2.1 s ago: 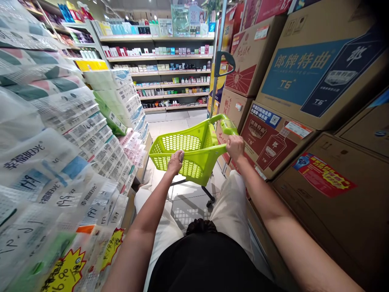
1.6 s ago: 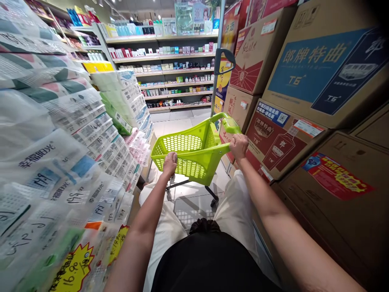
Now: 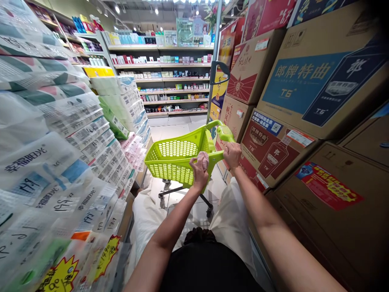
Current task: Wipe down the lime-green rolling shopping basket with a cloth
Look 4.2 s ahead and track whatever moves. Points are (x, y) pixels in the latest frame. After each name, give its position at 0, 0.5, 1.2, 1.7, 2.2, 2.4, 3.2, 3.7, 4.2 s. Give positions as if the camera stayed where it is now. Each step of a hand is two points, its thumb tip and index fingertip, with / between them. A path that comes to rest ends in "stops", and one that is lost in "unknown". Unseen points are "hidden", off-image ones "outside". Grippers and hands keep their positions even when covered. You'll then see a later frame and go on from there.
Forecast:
small mauve cleaning cloth: (201, 160) (204, 164) (199, 166) (200, 166) (185, 167) (180, 168) (174, 168) (157, 169) (160, 168)
left hand: (205, 166)/(204, 156) (203, 170)/(205, 162) (199, 171)/(200, 160) (196, 173)/(200, 162) (183, 173)/(186, 163) (179, 172)/(181, 164) (173, 170)/(174, 164) (156, 168)/(157, 164) (160, 168)/(159, 164)
right hand: (227, 148)/(225, 151) (226, 148)/(224, 152) (226, 148)/(223, 151) (226, 149)/(222, 151) (226, 149)/(224, 153) (226, 150)/(225, 153) (209, 154)/(206, 150) (198, 161)/(196, 160) (203, 162)/(200, 160)

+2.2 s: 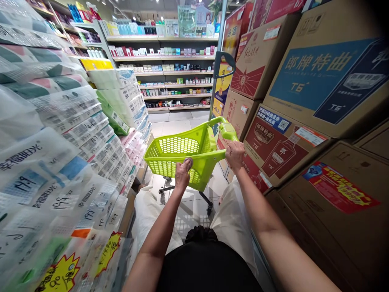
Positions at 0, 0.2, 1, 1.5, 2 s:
small mauve cleaning cloth: (187, 165) (181, 165) (175, 166) (158, 166) (161, 165)
left hand: (184, 170)/(188, 161) (181, 169)/(183, 161) (174, 167)/(175, 162) (157, 165)/(158, 161) (161, 165)/(160, 161)
right hand: (230, 147)/(227, 151) (230, 147)/(228, 151) (212, 152)/(209, 148) (200, 159)/(198, 157) (205, 160)/(202, 157)

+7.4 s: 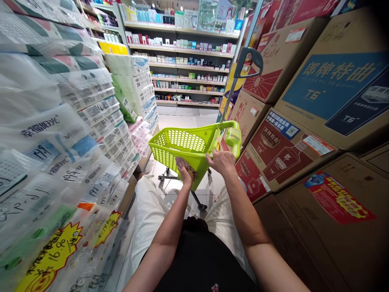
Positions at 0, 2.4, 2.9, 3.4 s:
small mauve cleaning cloth: (184, 165) (194, 176) hidden hidden
left hand: (186, 166)/(181, 157) (199, 184)/(199, 174) unknown

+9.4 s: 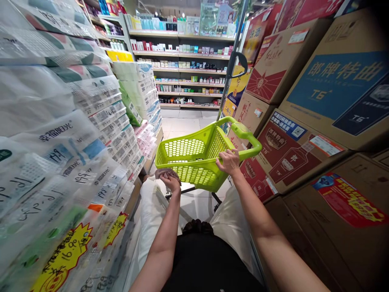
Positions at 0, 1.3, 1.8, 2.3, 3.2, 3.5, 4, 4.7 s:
small mauve cleaning cloth: (166, 174) hidden hidden (167, 176) (191, 158) (215, 151) (206, 152) (186, 159)
right hand: (216, 159)/(219, 160) (200, 162)/(201, 162) (204, 161)/(206, 162) (204, 158)/(205, 159) (224, 156)/(217, 148) (235, 153)/(230, 143) (230, 155)/(222, 148) (211, 162)/(204, 159)

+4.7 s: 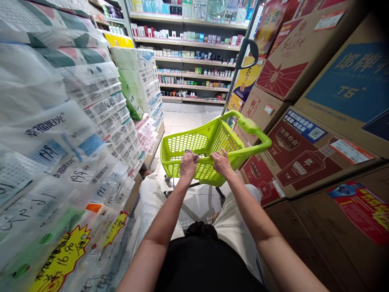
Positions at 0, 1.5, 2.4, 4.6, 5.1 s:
small mauve cleaning cloth: (191, 157) (180, 160) (170, 153) (180, 171) (185, 178)
left hand: (190, 159)/(192, 157) (176, 166)/(180, 161) (170, 160)/(173, 157) (181, 171)/(178, 167) (187, 181)/(184, 175)
right hand: (217, 160)/(210, 157) (204, 173)/(196, 170) (208, 174)/(199, 172) (211, 167)/(206, 160) (210, 166)/(206, 160)

